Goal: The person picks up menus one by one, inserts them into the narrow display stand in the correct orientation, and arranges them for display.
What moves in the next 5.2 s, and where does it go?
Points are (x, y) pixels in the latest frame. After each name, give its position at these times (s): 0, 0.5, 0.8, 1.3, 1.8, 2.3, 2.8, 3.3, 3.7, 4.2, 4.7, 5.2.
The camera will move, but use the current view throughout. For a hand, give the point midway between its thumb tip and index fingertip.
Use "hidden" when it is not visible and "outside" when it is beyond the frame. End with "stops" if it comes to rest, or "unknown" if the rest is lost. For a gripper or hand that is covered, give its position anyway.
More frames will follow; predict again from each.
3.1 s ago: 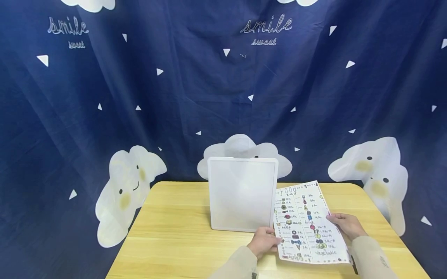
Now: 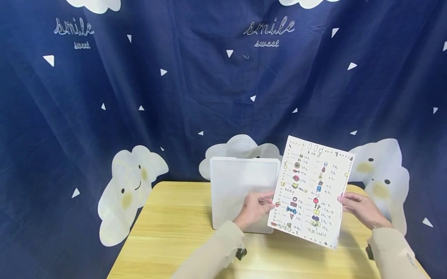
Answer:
hand-drawn paper food menu: (310, 191) (310, 186) (306, 180) (296, 172) (283, 168) (270, 165) (263, 160) (261, 154) (261, 146) (259, 138) (256, 130) (256, 128)
left hand: (275, 202) (273, 197) (268, 191) (257, 183) (244, 179) (233, 175) (224, 170) (221, 162) (219, 155) (218, 145) (213, 137) (213, 136)
right hand: (338, 200) (338, 194) (335, 189) (325, 182) (312, 175) (302, 164) (295, 151) (294, 148) (295, 142) (294, 135) (291, 127) (290, 126)

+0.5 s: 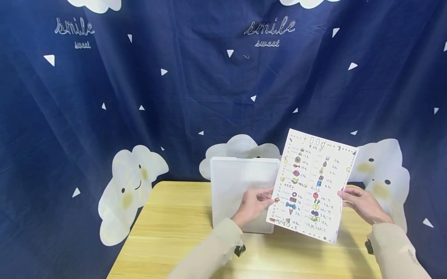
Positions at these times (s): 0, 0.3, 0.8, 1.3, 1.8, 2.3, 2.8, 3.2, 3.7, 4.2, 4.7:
hand-drawn paper food menu: (310, 186) (306, 181) (296, 172) (283, 168) (270, 165) (263, 160) (262, 154) (262, 146) (260, 138) (256, 130) (257, 128)
left hand: (273, 197) (268, 191) (257, 183) (245, 179) (233, 175) (224, 170) (221, 162) (220, 155) (218, 145) (213, 137) (213, 136)
right hand: (339, 194) (335, 190) (326, 183) (313, 176) (302, 164) (296, 151) (294, 148) (295, 142) (294, 135) (291, 127) (291, 126)

